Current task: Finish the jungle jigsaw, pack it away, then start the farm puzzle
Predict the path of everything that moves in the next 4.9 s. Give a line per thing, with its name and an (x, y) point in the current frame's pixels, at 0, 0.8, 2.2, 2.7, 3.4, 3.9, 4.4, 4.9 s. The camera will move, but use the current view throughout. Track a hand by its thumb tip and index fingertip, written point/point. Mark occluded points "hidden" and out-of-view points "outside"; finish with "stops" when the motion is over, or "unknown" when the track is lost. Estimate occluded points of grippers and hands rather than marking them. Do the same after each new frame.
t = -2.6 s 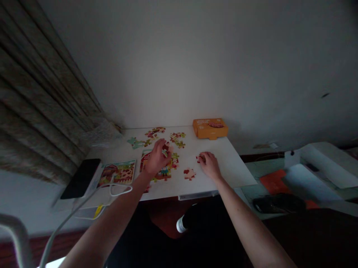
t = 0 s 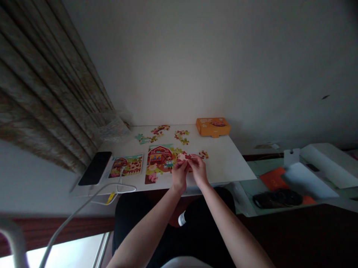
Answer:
red, cream and green puzzle piece: (204, 154) (204, 154) (202, 155) (199, 155) (195, 154) stops
left hand: (187, 161)/(186, 163) (181, 167)/(183, 162) (185, 170)/(187, 163) (186, 169)/(187, 163) (186, 170)/(187, 163) (186, 170)/(187, 163) (193, 172)/(192, 166) (189, 168)/(189, 163)
right hand: (188, 159)/(190, 156) (190, 156)/(187, 154) (200, 157)/(206, 154) (198, 153)/(203, 152) (194, 154)/(198, 152) (192, 157)/(189, 154) (196, 153)/(193, 153) (196, 153)/(194, 153)

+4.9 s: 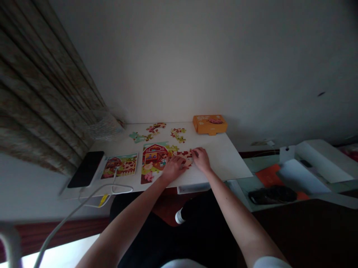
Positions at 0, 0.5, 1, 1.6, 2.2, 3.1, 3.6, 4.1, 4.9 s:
pink pig puzzle piece: (152, 129) (152, 129) (152, 129) (152, 129) (152, 129) (149, 130) (151, 132) (154, 130) (157, 174)
left hand: (185, 167)/(185, 163) (185, 167)/(185, 163) (184, 165)/(185, 161) (186, 169)/(188, 162) (160, 175)/(162, 162) (159, 176)/(162, 164) (160, 177)/(162, 164) (159, 176)/(162, 162) (149, 165)/(154, 161)
right hand: (192, 151)/(190, 152) (190, 153)/(188, 151) (190, 153)/(188, 151) (190, 152)/(188, 151) (191, 153)/(189, 152) (148, 133)/(149, 129) (148, 134)/(151, 130) (153, 128)/(155, 127) (155, 174)/(157, 172)

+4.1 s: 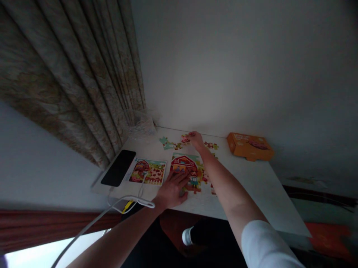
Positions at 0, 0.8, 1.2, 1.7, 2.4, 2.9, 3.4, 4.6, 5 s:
pink pig puzzle piece: (186, 138) (185, 192) (182, 195) stops
dark red and yellow puzzle piece: (190, 136) (190, 136) (190, 136) (190, 136) (190, 136) (190, 136) (190, 136) (186, 130) (199, 150)
left hand: (186, 193)/(191, 179) (178, 178)/(183, 174) (178, 179)/(184, 176) (175, 185)/(185, 179) (185, 189)/(189, 183) (181, 187)/(189, 184) (184, 153)/(187, 146) (189, 131)/(186, 127) (201, 151)/(201, 145)
right hand: (185, 136)/(187, 135) (184, 191)/(186, 189) (183, 196)/(181, 192) (182, 200)/(177, 194) (219, 176)/(218, 173) (217, 178)/(216, 174) (230, 172)/(228, 169) (226, 171)/(226, 168) (227, 171)/(227, 167)

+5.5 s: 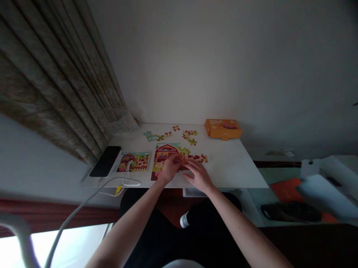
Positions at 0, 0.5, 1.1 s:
dark red and yellow puzzle piece: (180, 161) (176, 174) (173, 176)
left hand: (182, 163)/(182, 158) (171, 168)/(175, 165) (169, 173)/(173, 169)
right hand: (185, 173)/(182, 165) (179, 179)/(176, 175) (178, 180)/(173, 178)

